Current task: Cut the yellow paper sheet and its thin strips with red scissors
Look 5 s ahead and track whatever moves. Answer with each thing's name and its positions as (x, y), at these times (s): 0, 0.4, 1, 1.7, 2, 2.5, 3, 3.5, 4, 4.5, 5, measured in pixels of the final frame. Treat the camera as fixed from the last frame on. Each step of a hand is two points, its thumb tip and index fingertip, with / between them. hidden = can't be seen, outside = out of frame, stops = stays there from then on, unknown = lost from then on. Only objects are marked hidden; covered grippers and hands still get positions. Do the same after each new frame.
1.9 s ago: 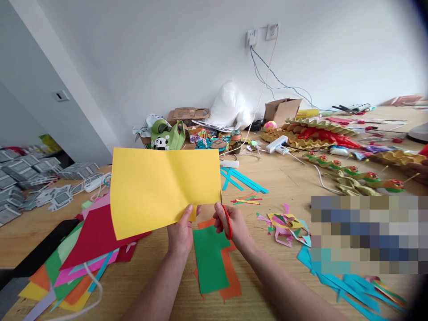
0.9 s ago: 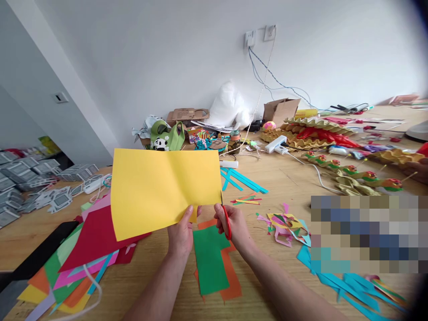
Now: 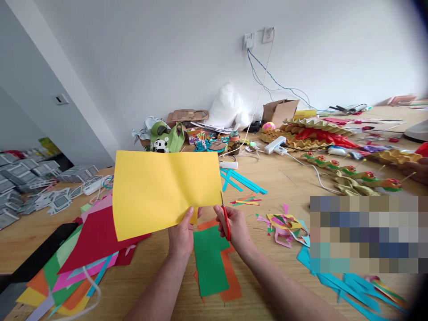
left hand: (194, 207)/(182, 195) (195, 207)/(185, 195) (195, 206)/(185, 195) (195, 207)/(183, 194) (195, 207)/(186, 198) (196, 208)/(187, 200) stops

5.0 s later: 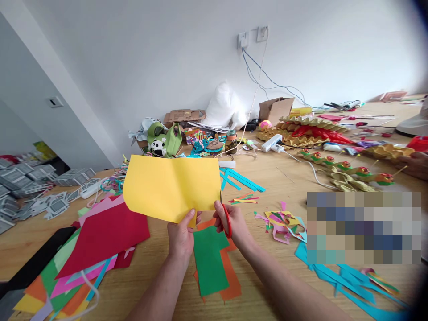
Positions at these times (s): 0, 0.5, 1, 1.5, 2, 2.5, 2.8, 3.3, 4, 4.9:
right hand: (215, 200)/(214, 218) (216, 199)/(215, 217) (217, 198)/(218, 216) (218, 198)/(220, 216) (218, 198)/(221, 216) (218, 197)/(221, 216) (219, 198)/(221, 217) (217, 199)/(220, 216) (219, 197)/(221, 216) (221, 195)/(223, 212)

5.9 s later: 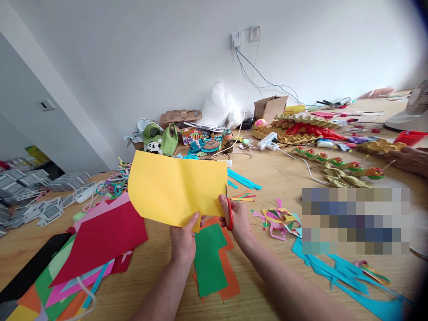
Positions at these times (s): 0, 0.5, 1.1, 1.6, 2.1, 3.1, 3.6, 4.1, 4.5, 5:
red scissors: (229, 209) (229, 209) (230, 207) (232, 206) (233, 205) (234, 205) (234, 205) (233, 205) (233, 206) (236, 202)
right hand: (218, 195)/(220, 212) (217, 195)/(218, 210) (220, 195)/(220, 212) (221, 194)/(224, 211) (223, 192)/(225, 209) (225, 193)/(223, 208) (225, 192)/(222, 207) (224, 193)/(223, 208) (223, 193)/(222, 208) (228, 189)/(222, 203)

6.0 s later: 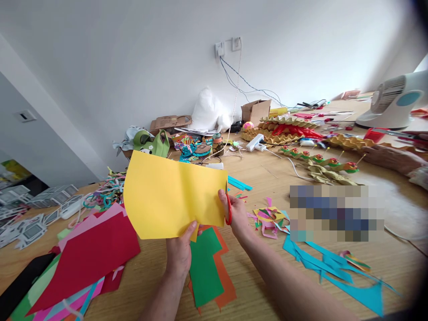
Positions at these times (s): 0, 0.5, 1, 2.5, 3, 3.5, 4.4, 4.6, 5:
left hand: (197, 221)/(188, 210) (196, 221)/(187, 210) (197, 221)/(187, 206) (199, 221)/(191, 211) (198, 221)/(188, 207) (198, 221)/(196, 219) (192, 220)/(188, 218) stops

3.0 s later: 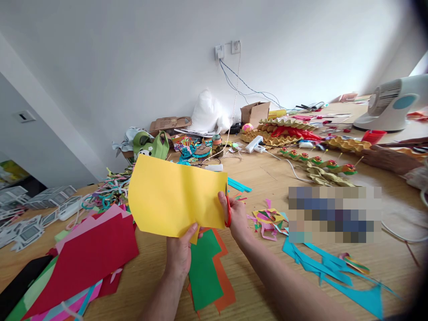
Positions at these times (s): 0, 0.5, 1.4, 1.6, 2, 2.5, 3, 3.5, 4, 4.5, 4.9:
left hand: (198, 223)/(187, 209) (197, 223)/(195, 220) (191, 221)/(187, 220) (191, 222)/(187, 220) (194, 223)/(189, 221) (193, 223)/(188, 220) (196, 224)/(191, 221) stops

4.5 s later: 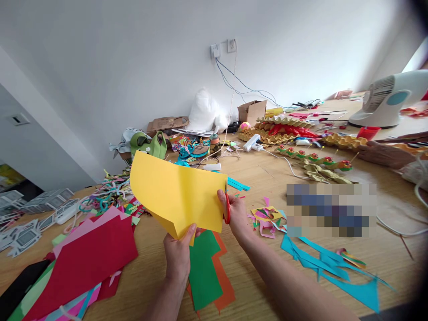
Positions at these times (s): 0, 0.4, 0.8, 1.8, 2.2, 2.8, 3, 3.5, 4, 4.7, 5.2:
right hand: (218, 191)/(218, 207) (218, 191)/(216, 205) (218, 191)/(218, 206) (220, 192)/(216, 205) (220, 191)/(218, 207) (219, 192)/(220, 208) (219, 191)/(218, 206) (218, 190)/(218, 206) (218, 190)/(216, 207) (225, 186)/(216, 199) (223, 187)/(217, 198)

